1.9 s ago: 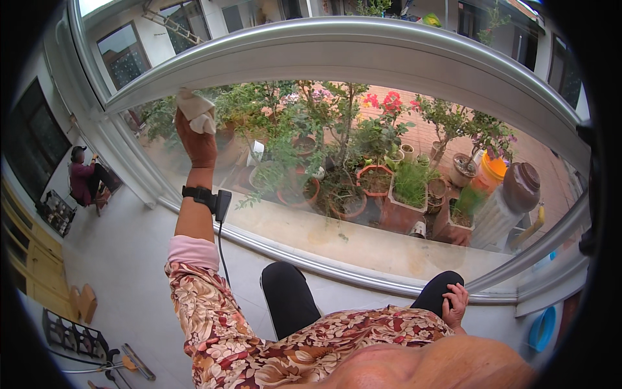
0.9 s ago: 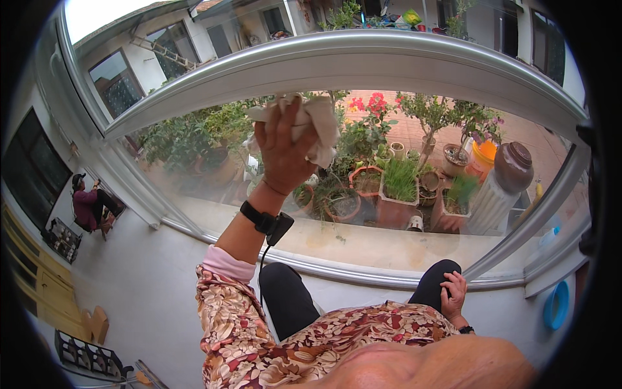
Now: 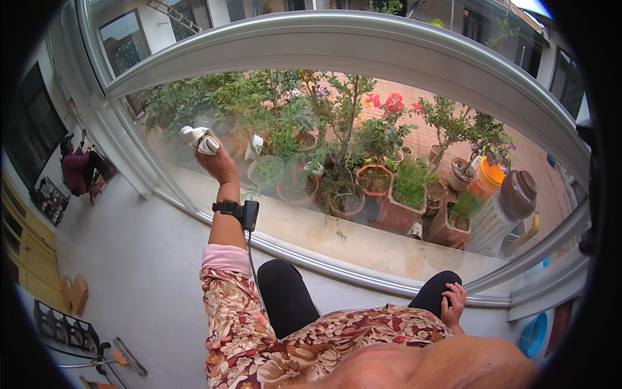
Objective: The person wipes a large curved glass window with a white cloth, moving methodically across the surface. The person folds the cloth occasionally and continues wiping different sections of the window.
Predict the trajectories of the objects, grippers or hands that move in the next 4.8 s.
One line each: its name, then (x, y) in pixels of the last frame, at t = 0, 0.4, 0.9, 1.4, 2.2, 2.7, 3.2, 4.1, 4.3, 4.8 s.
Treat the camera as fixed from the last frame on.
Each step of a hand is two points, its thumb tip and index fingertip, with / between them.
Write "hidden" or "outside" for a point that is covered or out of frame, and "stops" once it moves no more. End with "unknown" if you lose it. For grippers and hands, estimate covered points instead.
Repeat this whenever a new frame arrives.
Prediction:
white cloth: (201, 140) (228, 147) (299, 122) (210, 171) (274, 156) (327, 144) (263, 164) (413, 255) (408, 260) (430, 267)
left hand: (216, 138)/(204, 136) (248, 147)/(232, 143) (321, 132)/(304, 112) (220, 168)/(213, 167) (296, 166)/(281, 156) (342, 156)/(330, 134) (281, 166)/(261, 158) (404, 258)/(418, 252) (404, 264)/(413, 258) (405, 279)/(407, 269)

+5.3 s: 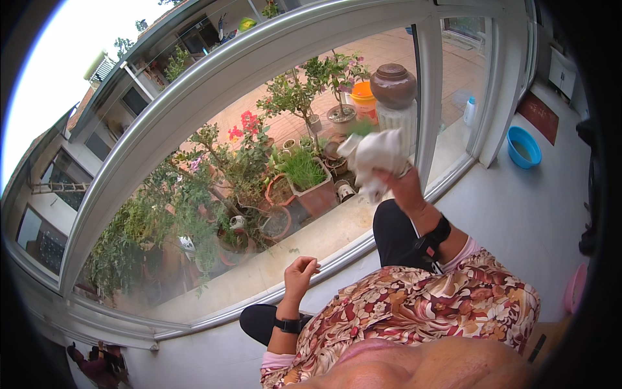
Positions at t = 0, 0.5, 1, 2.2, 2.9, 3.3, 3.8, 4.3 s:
white cloth: (376, 159) (368, 98) (292, 167) (432, 147) (438, 130) (429, 184) (421, 179) (375, 175)
left hand: (312, 261)/(314, 261) (255, 296)/(253, 298) (257, 302)/(255, 304) (246, 307)/(245, 309) (235, 313)/(235, 315) (235, 313)/(236, 316) (266, 302)/(262, 303) (347, 312)/(348, 317)
right hand: (379, 175)/(379, 161) (352, 122)/(368, 96) (291, 192)/(283, 186) (427, 155)/(429, 144) (429, 138)/(432, 125) (424, 190)/(425, 178) (416, 178)/(422, 172) (372, 184)/(373, 167)

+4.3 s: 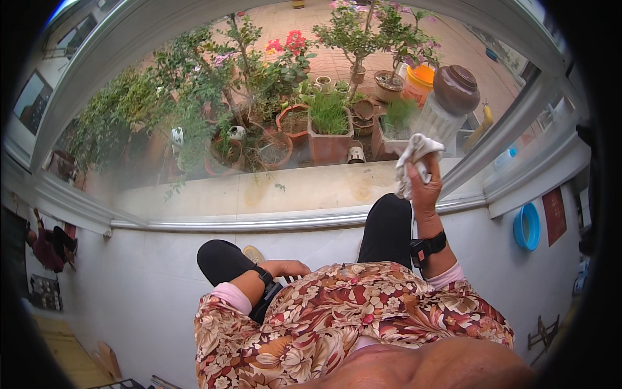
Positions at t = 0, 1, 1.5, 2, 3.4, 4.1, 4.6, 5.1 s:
white cloth: (416, 160) (262, 243) (270, 232) (234, 226) hidden (30, 105) (58, 50) hidden
left hand: (312, 274)/(310, 279) (297, 296)/(294, 297) (222, 222)/(244, 207) (223, 236)/(222, 226) (284, 252)/(284, 245) (273, 233)/(272, 228) (260, 243)/(256, 235) (258, 252)/(254, 245)
right hand: (409, 167)/(418, 152) (269, 253)/(253, 228) (272, 241)/(261, 200) (236, 232)/(235, 200) unknown

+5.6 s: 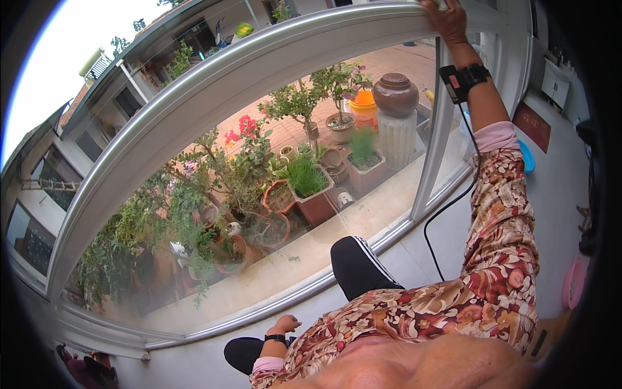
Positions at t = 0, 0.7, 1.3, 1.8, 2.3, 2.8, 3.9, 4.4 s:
white cloth: (435, 3) (275, 5) (56, 211) (64, 259) (82, 213) (97, 206) (287, 49) (404, 30)
left hand: (302, 324)/(296, 322) (309, 310)/(304, 306) (303, 313)/(304, 310) (297, 306)/(299, 303) (301, 309)/(298, 306) (310, 311)/(305, 309) (303, 329)/(297, 328) (303, 328)/(300, 330)
right hand: (423, 1)/outside (275, 19)/outside (65, 227)/(51, 211) (74, 262)/(61, 254) (103, 245)/(89, 227) (110, 217)/(86, 226) (297, 76)/(261, 33) (397, 49)/outside

